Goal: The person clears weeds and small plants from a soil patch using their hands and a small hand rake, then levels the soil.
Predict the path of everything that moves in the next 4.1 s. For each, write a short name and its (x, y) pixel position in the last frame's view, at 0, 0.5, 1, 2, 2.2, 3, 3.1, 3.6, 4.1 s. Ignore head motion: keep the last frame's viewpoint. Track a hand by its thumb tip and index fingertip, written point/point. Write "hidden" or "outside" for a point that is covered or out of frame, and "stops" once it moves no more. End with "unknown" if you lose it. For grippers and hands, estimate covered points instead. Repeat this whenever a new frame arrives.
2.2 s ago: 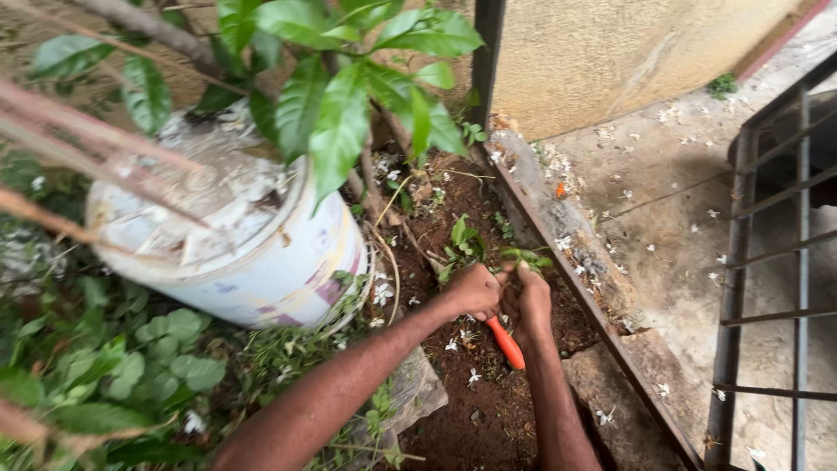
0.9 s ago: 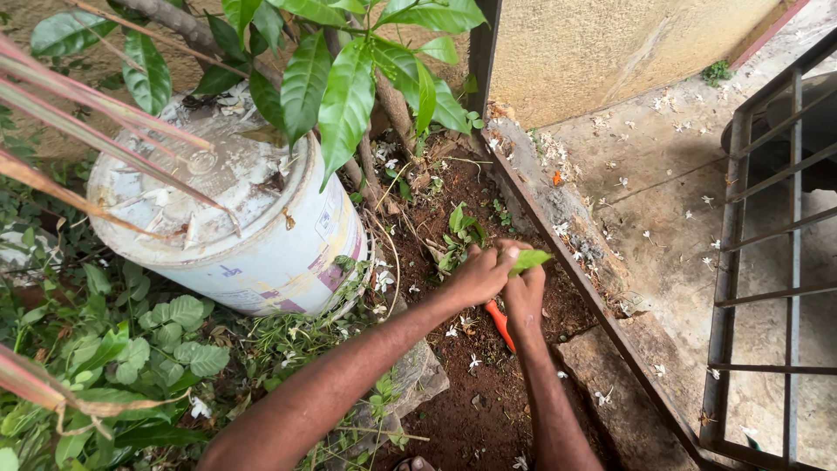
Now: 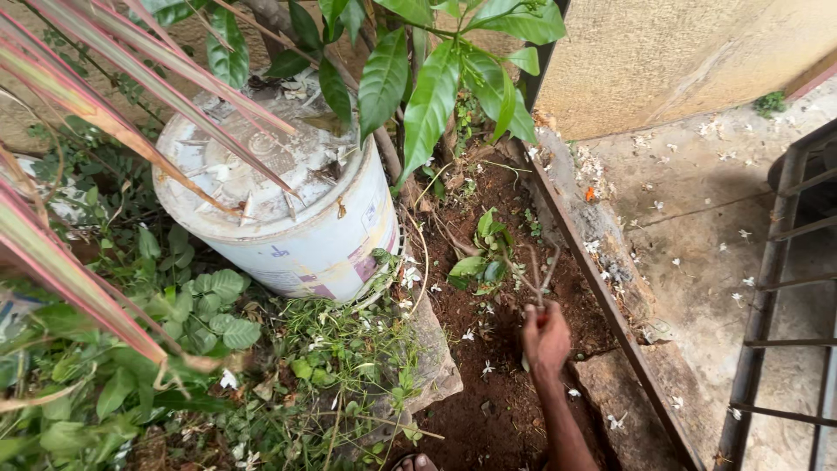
hand rake with orange handle: (540, 307) (581, 321) stops
bunch of broad-leaved weeds: (481, 254) (493, 238) (485, 284) (504, 325) (501, 314) (523, 370) (513, 368) (491, 352) (553, 318)
right hand: (528, 311)/(534, 311) (480, 260)/(507, 223) (467, 314)/(479, 289) (474, 350)/(516, 308) (463, 343)/(480, 303) (499, 378)/(527, 354) (503, 384)/(515, 357) (495, 350)/(485, 337) (538, 300)/(529, 289)

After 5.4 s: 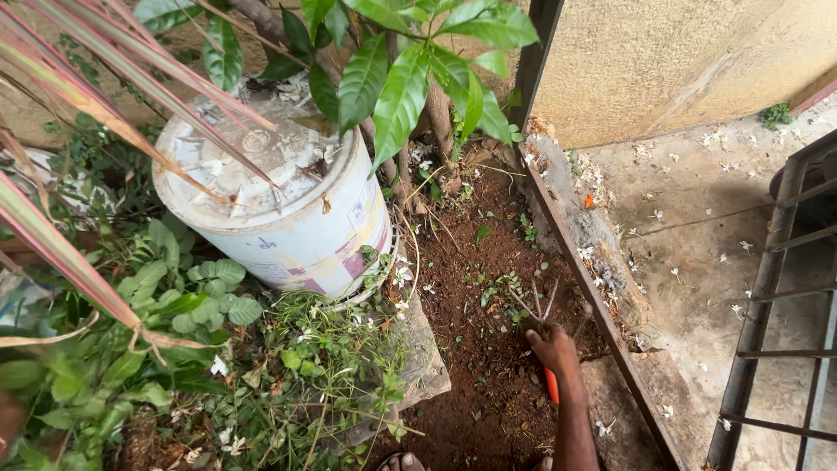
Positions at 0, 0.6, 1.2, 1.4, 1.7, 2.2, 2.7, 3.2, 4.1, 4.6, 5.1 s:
bunch of broad-leaved weeds: (59, 379) (144, 317) (144, 317) (144, 317) hidden hidden hidden hidden hidden hidden hidden
bunch of thin small-leaved weeds: hidden hidden hidden hidden hidden hidden hidden hidden (473, 139) (489, 133) (493, 132)
left hand: (78, 397)/(89, 353) (151, 390)/(124, 341) (183, 374)/(140, 328) (181, 362)/(134, 326) (189, 338)/(163, 307) (367, 215)/(334, 126) (350, 227)/(323, 145) (331, 230)/(326, 121) (345, 226)/(315, 135) (322, 244)/(300, 166) (325, 239)/(300, 155)
right hand: (531, 334)/(541, 328) (531, 336)/(539, 333) (536, 334)/(542, 331) (537, 327)/(543, 327) (548, 314)/(553, 311) (525, 146)/(519, 151) (482, 138)/(477, 132) (479, 127)/(467, 126) (488, 148)/(495, 132) (497, 141)/(509, 129) (498, 154)/(505, 135)

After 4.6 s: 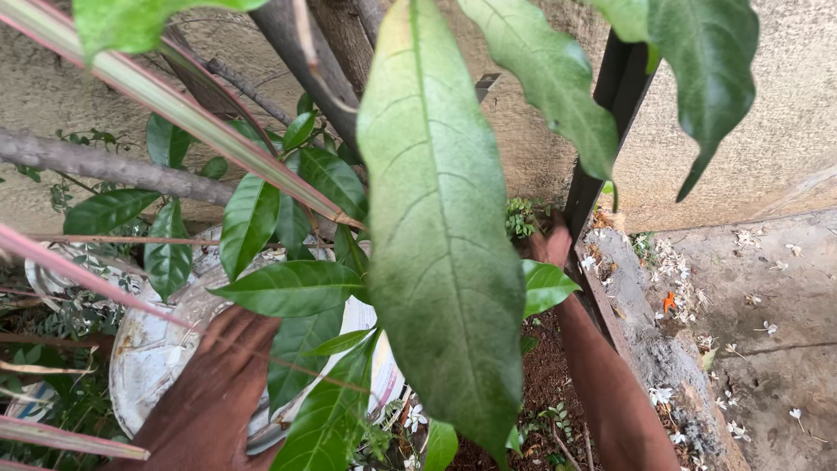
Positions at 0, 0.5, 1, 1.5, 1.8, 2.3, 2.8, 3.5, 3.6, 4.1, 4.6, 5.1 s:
bunch of thin small-leaved weeds: (526, 217) (534, 209) (534, 206) (534, 202) (541, 208) (551, 218) (543, 221) (551, 222) (551, 217) (552, 235) (542, 209) (538, 220)
left hand: (289, 430)/(271, 336) (289, 429)/(267, 330) (291, 424)/(294, 322) (297, 415)/(295, 319) (295, 413)/(296, 318) (294, 416)/(296, 320) (293, 419)/(294, 324) (292, 416)/(289, 320) (295, 411)/(289, 321) (319, 424)/(283, 327) (306, 418)/(284, 323) (308, 413)/(295, 318)
right hand: (534, 228)/(550, 212) (539, 235)/(548, 213) (522, 252)/(515, 248) (492, 232)/(488, 220) (494, 230)/(494, 221) (515, 242)/(513, 241) (497, 250)/(495, 243) (507, 249)/(503, 251) (517, 236)/(513, 239) (571, 259)/(571, 273) (483, 218)/(478, 217) (482, 203)/(477, 200)

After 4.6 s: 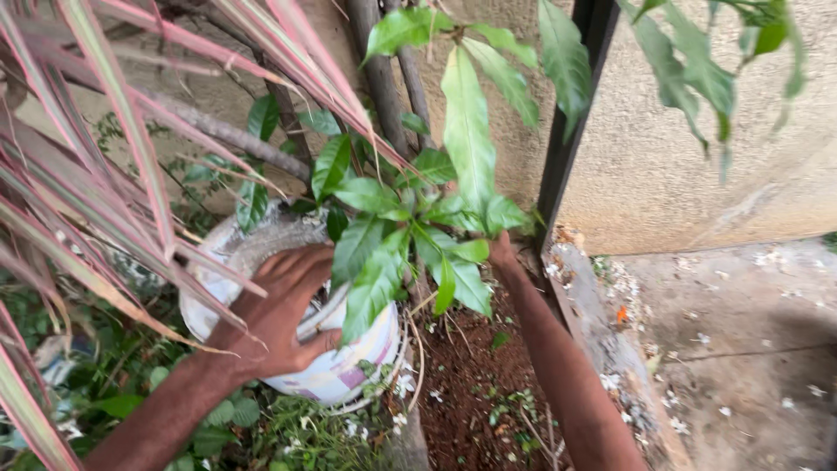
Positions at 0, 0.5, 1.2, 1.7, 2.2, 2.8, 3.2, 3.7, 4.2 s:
bunch of thin small-leaved weeds: (526, 225) (523, 237) (529, 241) (531, 239) (547, 249) (534, 246) (529, 246) (515, 229) (559, 262)
left hand: (337, 338)/(330, 261) (341, 332)/(339, 258) (333, 334)/(331, 262) (334, 331)/(333, 258) (335, 333)/(334, 257) (334, 331)/(332, 256) (331, 331)/(333, 256) (338, 328)/(330, 257) (374, 334)/(341, 263)
right hand: (477, 229)/(473, 229) (477, 219)/(472, 217) (488, 225)/(490, 225) (512, 256)/(504, 255) (527, 248)/(530, 248) (496, 229)/(500, 229) (494, 235)/(491, 237) (473, 242)/(480, 225) (543, 258)/(531, 278)

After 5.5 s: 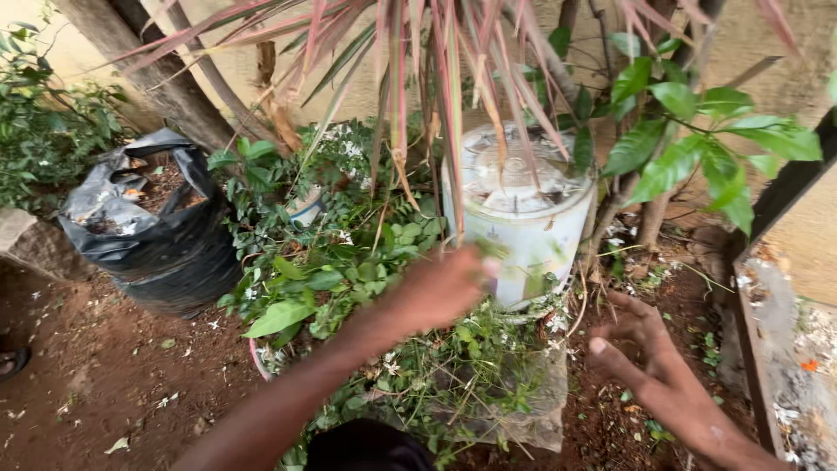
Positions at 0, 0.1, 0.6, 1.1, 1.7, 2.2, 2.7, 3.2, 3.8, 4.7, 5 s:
hand rake with orange handle: (683, 455) (683, 455) (683, 455) (683, 455) (683, 455) (683, 455) (683, 455) (683, 455) (683, 455) (683, 455) outside
bunch of thin small-leaved weeds: (494, 256) (417, 246) (348, 270) hidden hidden hidden hidden hidden hidden hidden hidden
sprig with large glossy green leaves: (706, 141) (706, 141) (706, 141) (706, 141) (778, 134) (741, 120) (726, 85) (716, 223) (766, 177) (358, 249) (378, 283)
left hand: (469, 284)/(484, 272) (388, 259)/(407, 236) (336, 301)/(317, 264) (340, 315)/(316, 265) (589, 152)/(601, 116) (596, 114)/(586, 117) (610, 85)/(617, 67) (615, 85)/(616, 75) (729, 193)/(720, 188) (383, 241)/(384, 227) (358, 322)/(360, 259)
right hand: (589, 342)/(608, 289) (593, 339)/(607, 299) (645, 350)/(636, 330) (671, 226)/(662, 222) (713, 138)/(695, 143) (699, 136)/(677, 140) (720, 101)/(680, 100) (718, 241)/(696, 268) (764, 192)/(729, 220) (663, 464)/(657, 444) outside/(635, 466)

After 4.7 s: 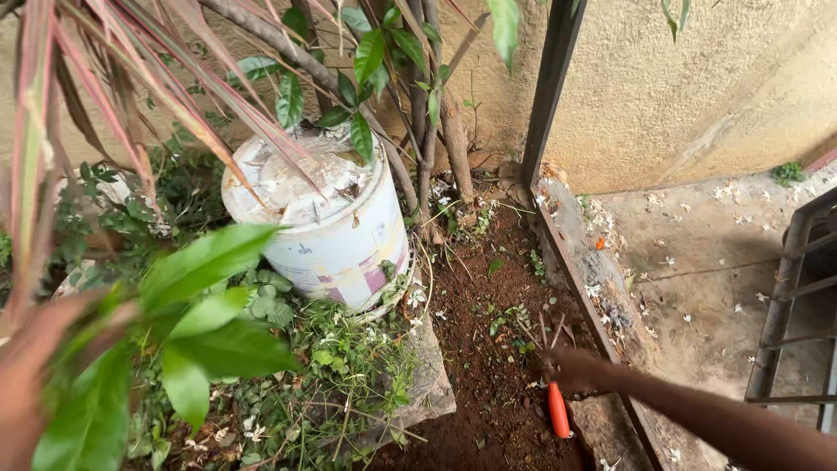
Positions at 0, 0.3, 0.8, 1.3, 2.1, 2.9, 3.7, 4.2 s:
hand rake with orange handle: (551, 377) (547, 382) (496, 371) (524, 295) (508, 276) (519, 293) (526, 362) (531, 376)
sprig with large glossy green leaves: (170, 327) (230, 342) stops
left hand: (175, 316)/(173, 298) (201, 409)/(178, 336) (460, 381)/(453, 372) (472, 308)/(470, 284) (469, 283)/(464, 277) (475, 280)/(473, 270) (474, 281)/(475, 270) (459, 291)/(480, 271)
right hand: (545, 376)/(536, 362) (535, 405)/(529, 387) (502, 360)/(526, 382) (539, 321)/(545, 319) (534, 313)/(538, 289) (534, 327)/(541, 329) (541, 380)/(530, 400) (522, 395)/(540, 390)

